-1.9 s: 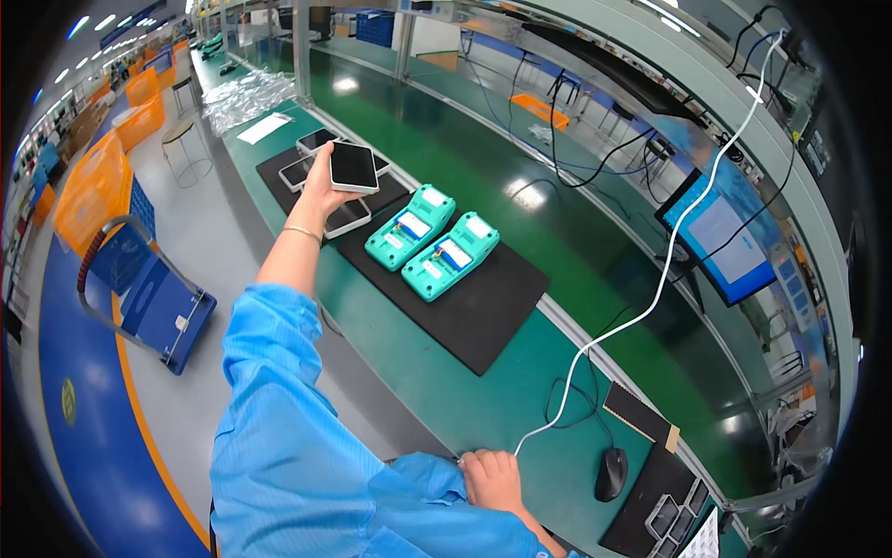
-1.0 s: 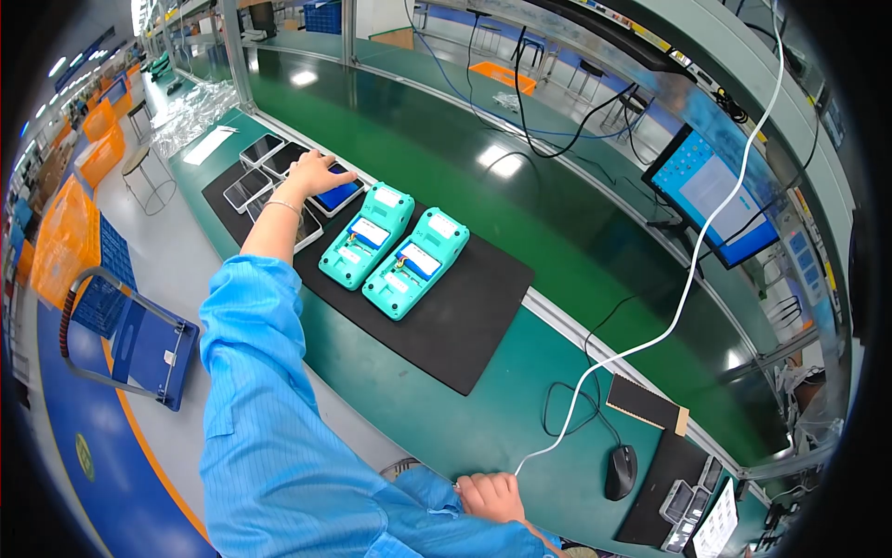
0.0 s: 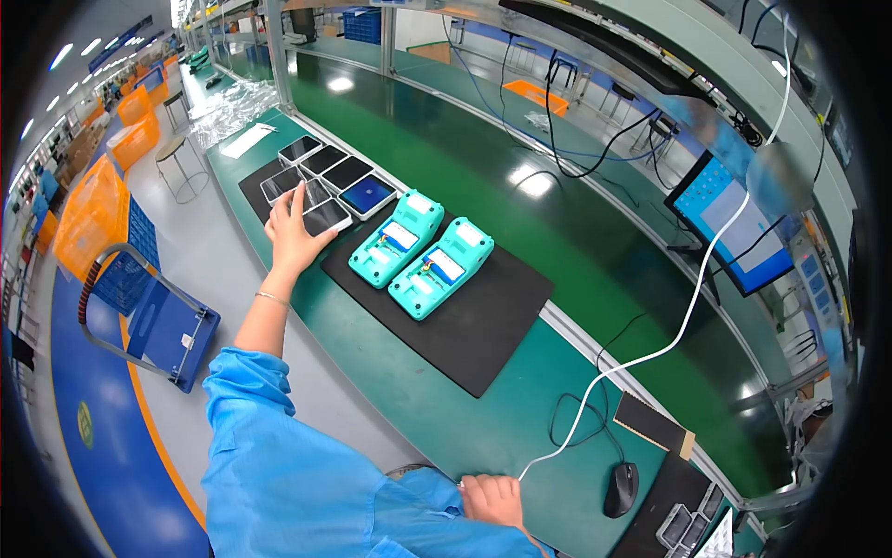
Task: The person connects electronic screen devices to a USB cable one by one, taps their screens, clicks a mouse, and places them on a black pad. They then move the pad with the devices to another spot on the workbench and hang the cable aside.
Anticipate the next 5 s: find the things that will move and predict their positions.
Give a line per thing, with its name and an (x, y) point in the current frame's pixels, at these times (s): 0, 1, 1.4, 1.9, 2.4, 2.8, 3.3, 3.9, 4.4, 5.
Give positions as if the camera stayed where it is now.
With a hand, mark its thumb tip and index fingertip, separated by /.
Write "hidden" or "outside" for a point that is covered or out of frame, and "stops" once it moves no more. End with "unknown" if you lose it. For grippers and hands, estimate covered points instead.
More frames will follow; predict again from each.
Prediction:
white square touchscreen device: (675, 526) (675, 526) (675, 526) (681, 524) (655, 473) (642, 487) (649, 446) (652, 463) (641, 458) (625, 443)
white USB cable: (695, 293) (664, 401) (708, 456) (724, 465) (739, 447) (710, 389) (659, 355) (665, 354) (703, 348) (663, 329)
left hand: (331, 235)/(302, 184) (552, 461)/(562, 462) (648, 543)/(694, 511) (677, 532)/(707, 498) (680, 443)/(689, 448) (670, 437)/(686, 443) (654, 395)/(688, 403) (661, 416)/(688, 427) (647, 410)/(673, 425) (628, 392)/(659, 409)
right hand: (462, 492)/(463, 480) (587, 540)/(606, 533) outside outside/(656, 554) outside/(683, 543) (646, 514)/(656, 505) (629, 501)/(610, 497) (625, 502)/(610, 497) (609, 517)/(630, 505) (601, 503)/(627, 484)

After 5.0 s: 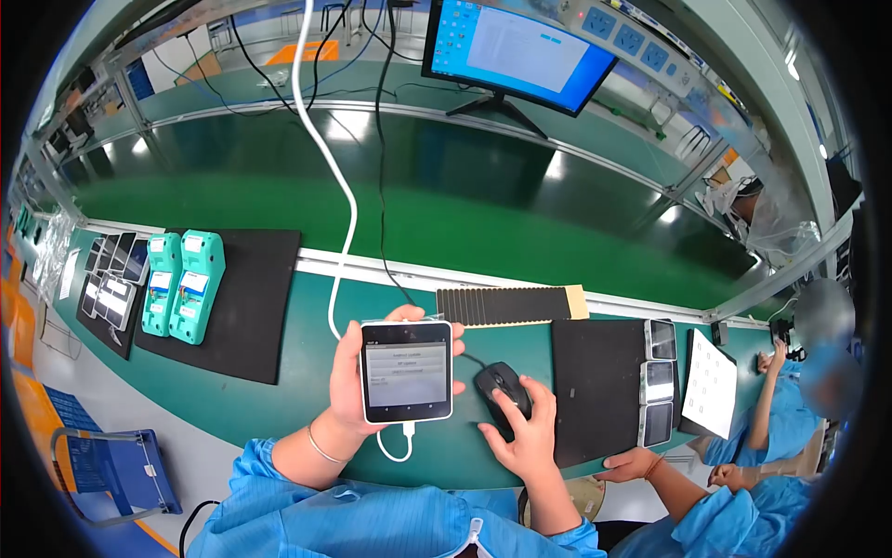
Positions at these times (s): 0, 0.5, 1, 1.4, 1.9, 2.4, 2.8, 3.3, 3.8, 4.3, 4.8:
white USB cable: (353, 216) (353, 211) (354, 213) (345, 235) (353, 203) (353, 202) (356, 227) (356, 231) (355, 224) (354, 221) (334, 192)
right hand: (483, 426)/(496, 395) (484, 423)/(488, 396) (484, 420)/(488, 392) (481, 414)/(488, 385) (483, 414)/(487, 387) (482, 413)/(487, 386) (482, 413)/(487, 384) (452, 441)/(453, 422) (414, 426)/(399, 426) (411, 426)/(399, 429) (409, 424)/(398, 417)

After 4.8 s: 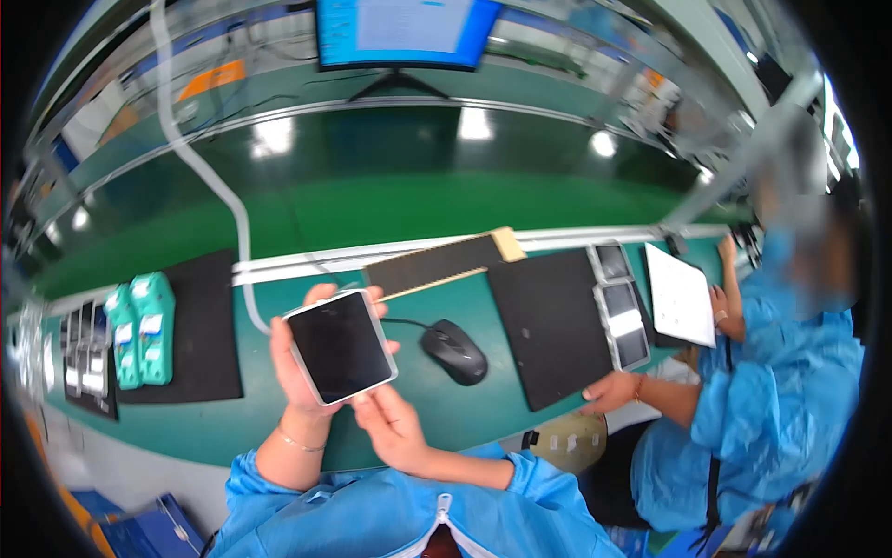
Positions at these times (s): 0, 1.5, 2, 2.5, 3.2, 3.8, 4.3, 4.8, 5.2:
white square touchscreen device: (340, 346) (368, 350) (384, 377) (176, 400) (282, 366) (538, 277) (524, 278) stops
white square touchscreen device: (630, 347) (630, 347) (630, 347) (630, 347) (630, 347) (630, 347) (630, 347) (633, 353) (662, 324)
white USB cable: (230, 199) (250, 207) (269, 174) (241, 107) (276, 255) (404, 290) (504, 324) (552, 300) (528, 326)
left hand: (273, 315)/(330, 281) (292, 312)/(356, 279) (306, 352)/(406, 306) (107, 384)/(132, 297) (238, 309)/(304, 309) (525, 236)/(537, 245) (609, 354)/(655, 317) (606, 350)/(651, 350) (649, 354)/(678, 297)
right hand: (358, 399)/(348, 395) (391, 400)/(374, 405) (417, 409)/(403, 396) (387, 449)/(383, 446) (464, 433)/(464, 429) (554, 486)/(560, 471) (577, 475)/(583, 458) (600, 465)/(609, 445) (606, 448)/(611, 430)

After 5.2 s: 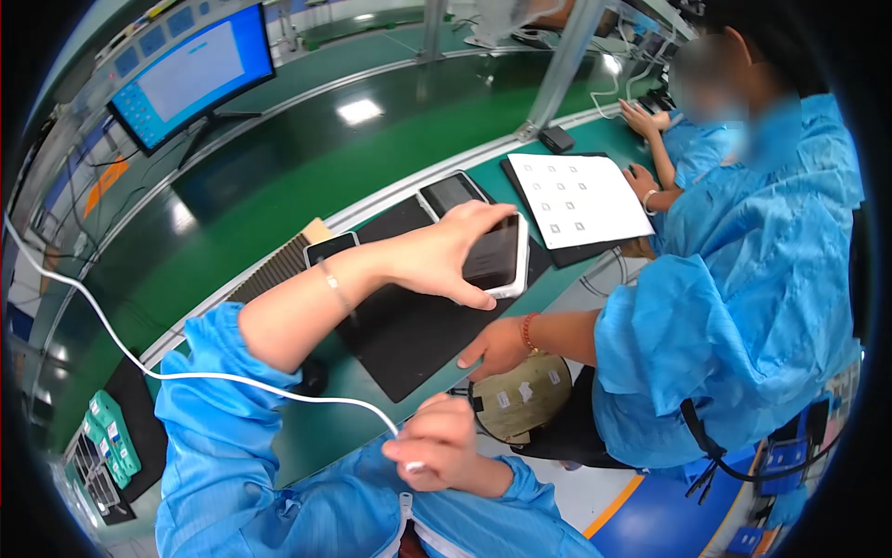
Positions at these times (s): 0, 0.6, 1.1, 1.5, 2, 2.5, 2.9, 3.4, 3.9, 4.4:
white square touchscreen device: (498, 255) (242, 362) (156, 407) (152, 410) (170, 407) (163, 405) (132, 408) (151, 412) (171, 406) (172, 408)
white USB cable: (151, 374) (129, 297) (107, 328) (94, 355) (104, 333) (98, 331) (70, 367) (82, 366) (92, 326) (87, 329)
black wired computer mouse: (312, 377) (312, 377) (312, 377) (312, 377) (312, 377) (312, 377) (312, 377) (312, 377) (297, 364) (297, 363)
left hand: (483, 305)/(511, 210) (224, 380)/(242, 315) (115, 414)/(152, 359) (123, 405)/(143, 365) (132, 400)/(163, 362) (112, 412)/(159, 368) (88, 414)/(101, 343) (105, 408)/(124, 357) (129, 395)/(156, 356) (131, 399)/(163, 361)
right hand: (384, 465)/(377, 444) (302, 394)/(283, 379) (218, 411)/(200, 394) (186, 416)/(174, 403) (206, 413)/(188, 399) (202, 407)/(198, 403) (184, 439)/(187, 440) (220, 441)/(213, 420) (272, 406)/(250, 376) (275, 398)/(256, 375)

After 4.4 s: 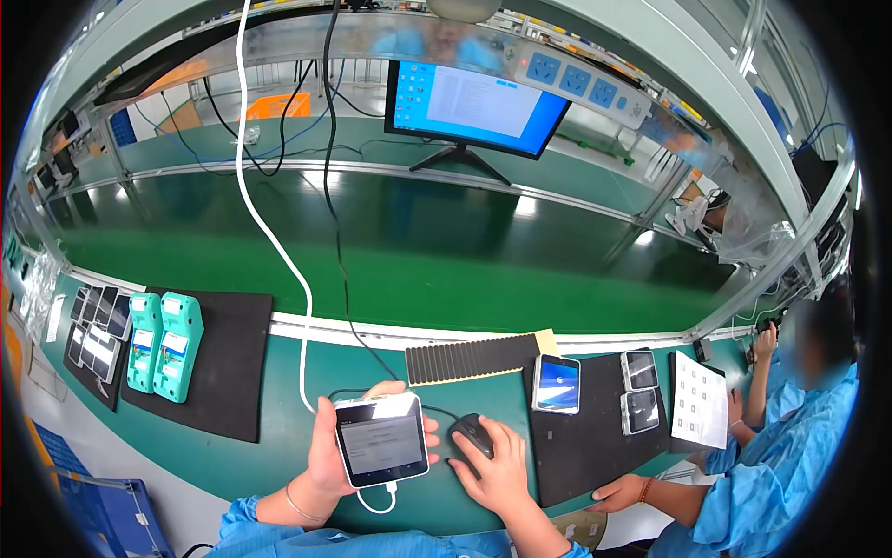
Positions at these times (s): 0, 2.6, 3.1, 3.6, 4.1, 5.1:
white square touchscreen device: (382, 439) hidden (377, 439) (386, 436) (394, 433) (444, 441)
white USB cable: (293, 268) hidden (312, 310) (315, 295) (318, 282) (338, 310)
black wired computer mouse: (471, 437) hidden (470, 439) (471, 439) (492, 454) (492, 454)

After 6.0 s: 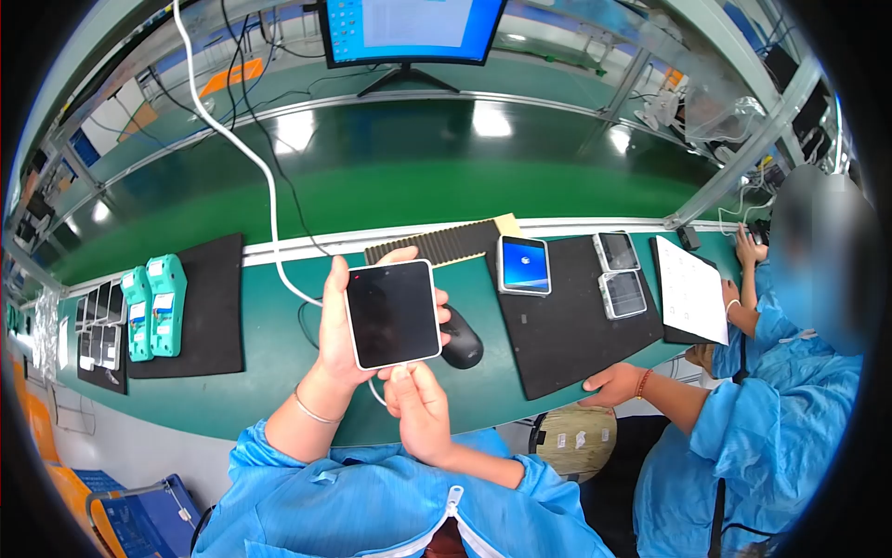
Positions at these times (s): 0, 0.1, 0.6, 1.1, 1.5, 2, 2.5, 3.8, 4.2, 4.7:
white square touchscreen device: (393, 314) (393, 314) (393, 316) (393, 307) (393, 314) (442, 276) (536, 337) (538, 325) stops
white square touchscreen device: (622, 293) (622, 293) (622, 293) (622, 293) (622, 293) (622, 293) (622, 293) (624, 295) (654, 283) (369, 311)
white USB cable: (272, 188) (269, 184) (271, 185) (267, 185) (265, 192) (265, 196) (214, 205) (217, 202) (217, 191) (278, 188)
left hand: (331, 255)/(410, 248) (331, 256)/(413, 252) (334, 258)/(412, 252) (334, 248)/(413, 246) (325, 253)/(413, 248) (385, 202)/(478, 228) (523, 300)/(542, 307) (618, 327)/(605, 271) (668, 292)/(650, 230) (301, 267)/(366, 233)
right hand: (400, 370)/(379, 372) (401, 371)/(380, 374) (396, 370)/(379, 374) (402, 363)/(381, 370) (396, 372)/(378, 376) (371, 402)/(357, 401) (355, 418)/(357, 393) (581, 390)/(576, 397) (364, 407)/(346, 384) (410, 366)/(389, 363)

